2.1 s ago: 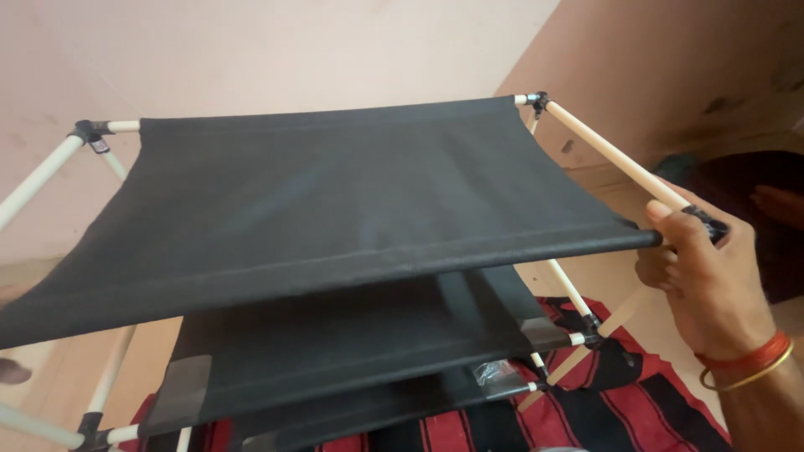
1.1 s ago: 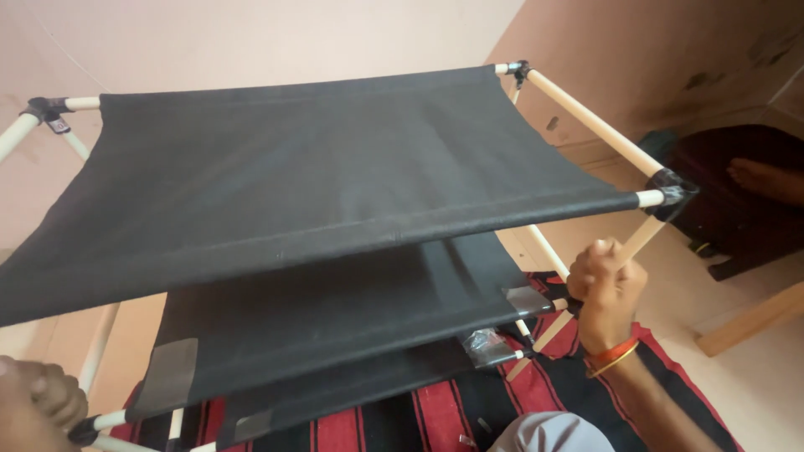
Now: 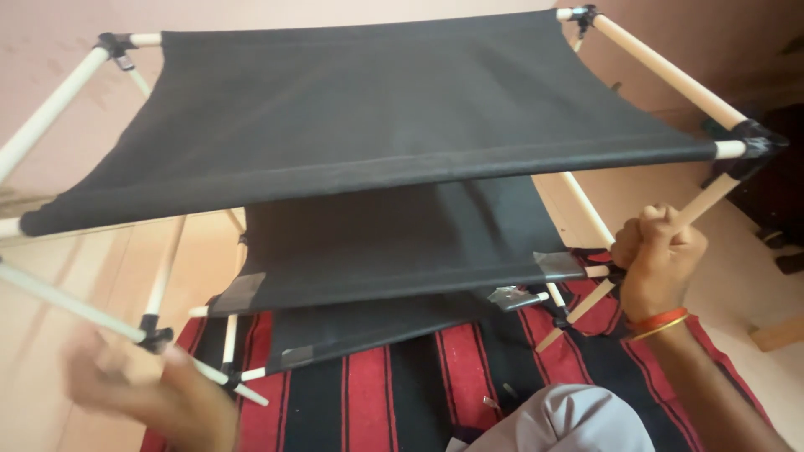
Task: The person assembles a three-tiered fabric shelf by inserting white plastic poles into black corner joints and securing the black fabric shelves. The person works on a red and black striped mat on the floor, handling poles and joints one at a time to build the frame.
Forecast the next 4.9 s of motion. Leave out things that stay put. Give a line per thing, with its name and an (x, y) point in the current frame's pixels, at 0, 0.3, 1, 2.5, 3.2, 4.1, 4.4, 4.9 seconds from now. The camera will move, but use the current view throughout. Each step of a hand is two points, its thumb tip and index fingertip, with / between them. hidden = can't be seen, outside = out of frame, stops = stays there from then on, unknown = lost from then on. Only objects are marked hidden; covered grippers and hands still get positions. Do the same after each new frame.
three-tier black fabric shelf rack: (383, 213) (399, 212) (395, 199) (400, 214) (399, 219) (393, 223) (389, 217) (390, 215)
left hand: (174, 349)/(94, 348) (485, 374)/(489, 364) (524, 305)/(528, 297) (523, 315)/(530, 308) (525, 317)/(527, 308) (523, 319)/(529, 312) (521, 317)/(526, 310) (535, 302)/(537, 299)
right hand: (651, 212)/(645, 238) (632, 242)/(617, 239) (575, 311)/(570, 298) (575, 310)/(571, 297) (574, 311)/(569, 297) (569, 310)/(566, 295) stops

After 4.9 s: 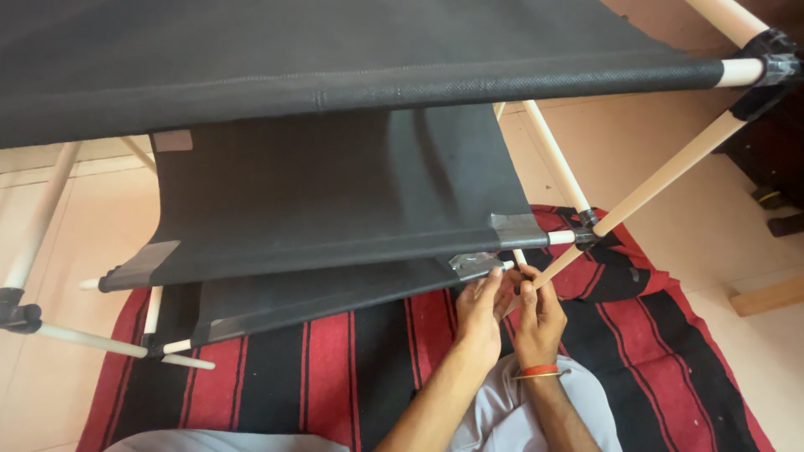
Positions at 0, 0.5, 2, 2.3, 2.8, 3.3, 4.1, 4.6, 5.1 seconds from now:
three-tier black fabric shelf rack: (337, 169) (329, 162) (340, 160) (340, 164) (345, 170) (303, 138) (294, 170) (298, 175) (296, 177)
left hand: (495, 273)/(498, 269) (489, 284)/(491, 278) (156, 386)/(116, 394) (133, 329)/(125, 313) (148, 347)/(133, 319) (26, 367)/outside outside outside outside
right hand: (526, 282)/(524, 266) (526, 281)/(525, 265) (509, 276)/(511, 259) (505, 271)/(504, 252) (522, 275)/(518, 247) (490, 286)/(504, 271) (143, 299)/(123, 308) (161, 290)/(134, 305) (172, 291)/(148, 306)

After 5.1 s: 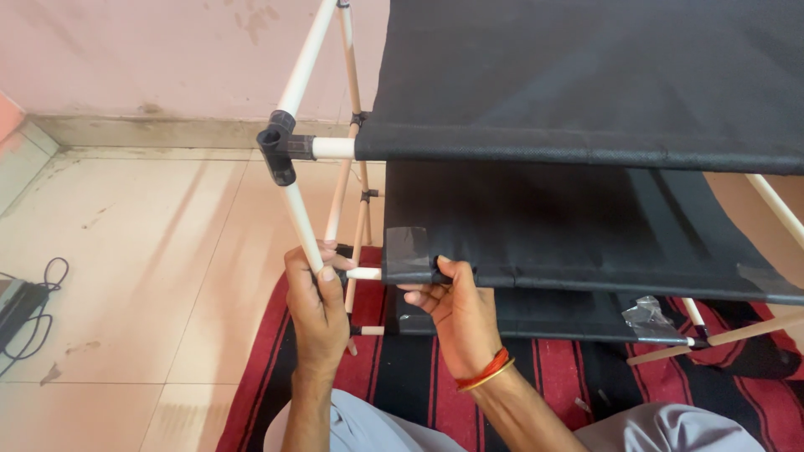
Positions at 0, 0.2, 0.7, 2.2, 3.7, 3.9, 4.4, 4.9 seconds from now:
three-tier black fabric shelf rack: (553, 195) (550, 195) (547, 196) (554, 193) (549, 210) (542, 213) (544, 199) (527, 195)
white plastic pole: (301, 227) (300, 227) (299, 226) (293, 208) (286, 198) (289, 209) (326, 210) (337, 223)
left hand: (326, 265)/(330, 253) (327, 264)/(334, 254) (327, 263)/(333, 250) (330, 241)/(331, 214) (315, 223)/(322, 196) (316, 232)/(316, 203) (334, 236)/(341, 214) (360, 298)/(348, 291)
right hand: (447, 258)/(420, 266) (446, 259)/(419, 267) (444, 261)/(419, 268) outside outside/(798, 289) (803, 289)/(789, 281) outside (695, 342)/(683, 333)

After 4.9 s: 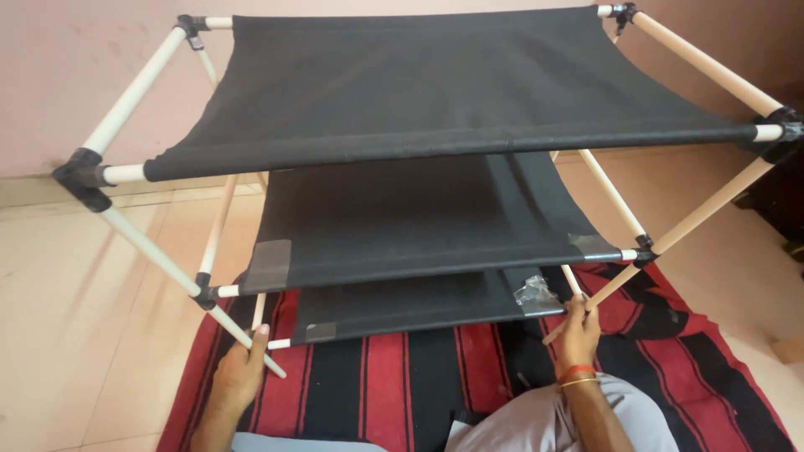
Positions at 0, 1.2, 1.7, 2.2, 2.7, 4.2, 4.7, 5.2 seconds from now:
three-tier black fabric shelf rack: (415, 195) (399, 176) (408, 171) (417, 165) (427, 187) (409, 194) stops
white plastic pole: (151, 250) (151, 250) (151, 250) (151, 250) (151, 250) (119, 263) (108, 264) (74, 267)
left hand: (263, 323)/(255, 319) (250, 336)/(238, 311) (244, 327)/(232, 310) (230, 340)/(208, 313) (185, 307)/(119, 284) (18, 170)/(91, 192) (17, 180)/(87, 193) (32, 184)/(84, 185)
right hand: (577, 300)/(570, 294) (569, 293)/(554, 283) (551, 331)/(588, 310) (196, 78)/(187, 4) (137, 153)/(164, 123) (101, 158)/(168, 146) (93, 167)/(165, 155) (118, 185)/(160, 171)

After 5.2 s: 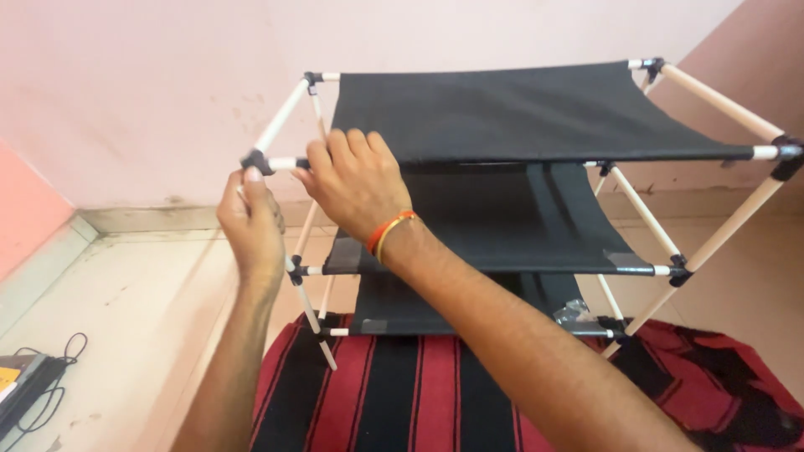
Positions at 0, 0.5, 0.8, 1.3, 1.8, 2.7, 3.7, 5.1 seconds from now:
white plastic pole: (265, 223) (258, 225) (260, 227) (248, 216) (250, 219) (257, 221) (254, 220) (261, 216)
left hand: (251, 173)/(272, 179) (268, 227)/(289, 235) (284, 229)/(291, 245) (316, 267)/(320, 262) (311, 257)/(312, 254) (319, 278)/(326, 276) (313, 275)/(315, 264) (311, 265)/(309, 248)
right hand: (298, 174)/(324, 166) (297, 190)/(317, 179) (284, 237)/(278, 209) (233, 201)/(242, 225) (235, 215)/(258, 241) (245, 206)/(254, 237) stops

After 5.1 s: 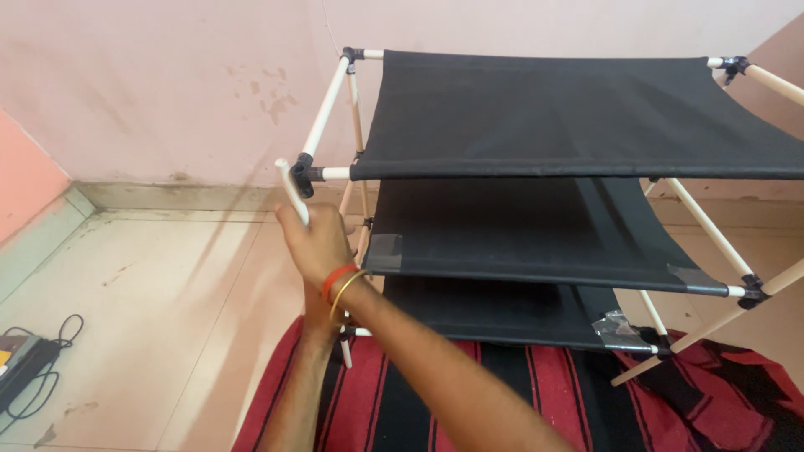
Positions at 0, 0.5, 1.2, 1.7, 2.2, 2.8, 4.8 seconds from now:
three-tier black fabric shelf rack: (521, 220) (513, 217) (519, 215) (521, 221) (514, 217) (519, 215) (535, 233)
white plastic pole: (304, 216) (301, 237) (424, 440) (569, 432) (553, 448) (549, 446) (555, 434)
left hand: (340, 265)/(337, 246) (338, 262)/(341, 249) (338, 252)/(351, 237) (342, 247)/(353, 247) (338, 249)/(353, 235) (333, 262)/(333, 244) outside
right hand: (279, 206)/(292, 235) (273, 242)/(297, 262) outside/(438, 442) (561, 422)/(576, 430) (544, 430)/(557, 416) (550, 422)/(552, 409) outside

